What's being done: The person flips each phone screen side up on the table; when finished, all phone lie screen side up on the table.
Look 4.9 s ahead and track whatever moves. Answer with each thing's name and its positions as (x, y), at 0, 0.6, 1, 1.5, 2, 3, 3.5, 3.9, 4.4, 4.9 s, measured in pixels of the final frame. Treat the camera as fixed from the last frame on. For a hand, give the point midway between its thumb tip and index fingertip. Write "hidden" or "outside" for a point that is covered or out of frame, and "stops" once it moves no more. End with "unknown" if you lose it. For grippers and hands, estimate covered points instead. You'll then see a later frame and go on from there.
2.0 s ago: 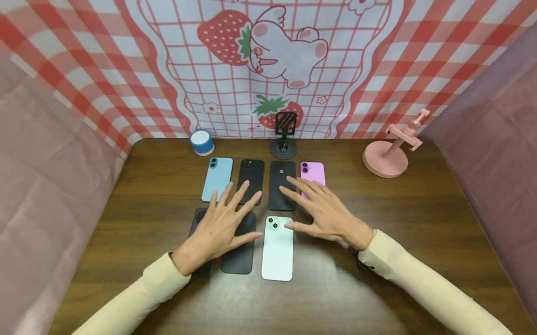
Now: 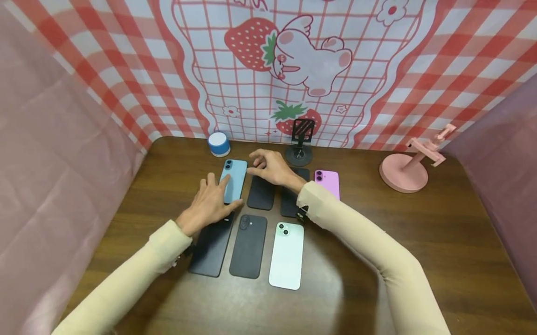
left hand: (236, 187) (238, 186) (238, 186) (237, 186) (238, 185) (236, 183) (236, 182) (234, 181) (230, 179) (224, 177)

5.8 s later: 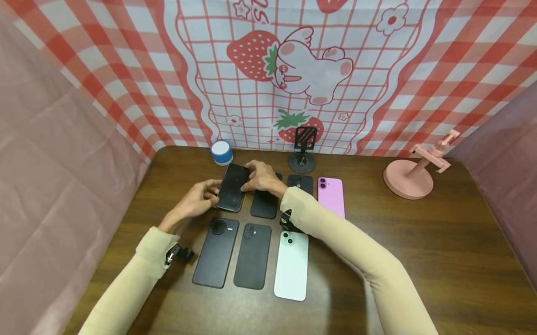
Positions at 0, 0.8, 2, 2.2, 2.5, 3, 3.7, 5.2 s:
left hand: (220, 190) (223, 192) (226, 188) (233, 188) (246, 189) (265, 195) (274, 201) (275, 203)
right hand: (244, 177) (245, 177) (253, 175) (258, 175) (265, 176) (276, 179) (281, 180) (277, 178)

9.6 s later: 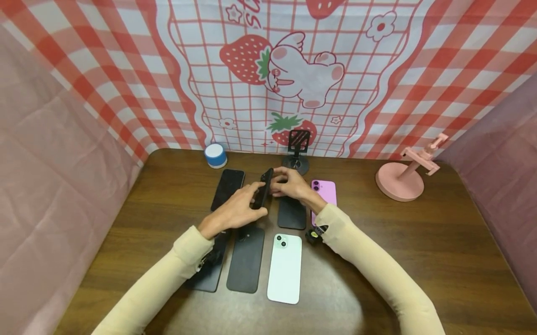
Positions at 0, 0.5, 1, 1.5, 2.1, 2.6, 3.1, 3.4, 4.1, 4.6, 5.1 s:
left hand: (266, 195) (265, 195) (262, 193) (259, 191) (254, 191) (252, 192) (249, 193) stops

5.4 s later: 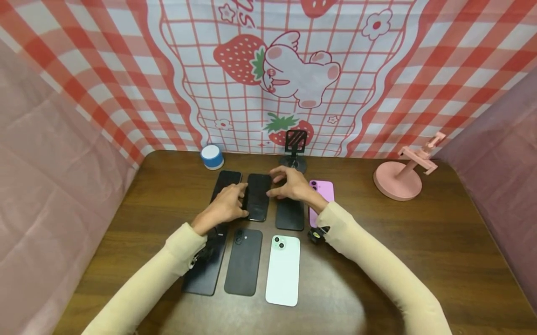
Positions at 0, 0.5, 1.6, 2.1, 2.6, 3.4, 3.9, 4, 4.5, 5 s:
left hand: (248, 198) (257, 197) (293, 209) (299, 213) stops
right hand: (268, 183) (281, 182) (299, 185) (300, 184) (298, 182) (296, 183) stops

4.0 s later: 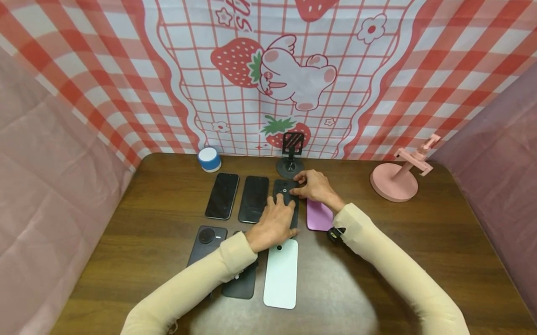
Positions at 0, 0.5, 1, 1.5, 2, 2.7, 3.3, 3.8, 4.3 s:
black phone with round logo: (285, 205) (286, 205) (286, 204) (287, 204) (287, 203) (291, 200) (290, 197) stops
left hand: (296, 217) (296, 216) (296, 215) (297, 214) (298, 211) (300, 208) (296, 204) (295, 203) (293, 200)
right hand: (292, 185) (292, 184) (291, 184) (292, 183) (295, 181) (298, 178) (301, 173) (298, 178) (294, 184)

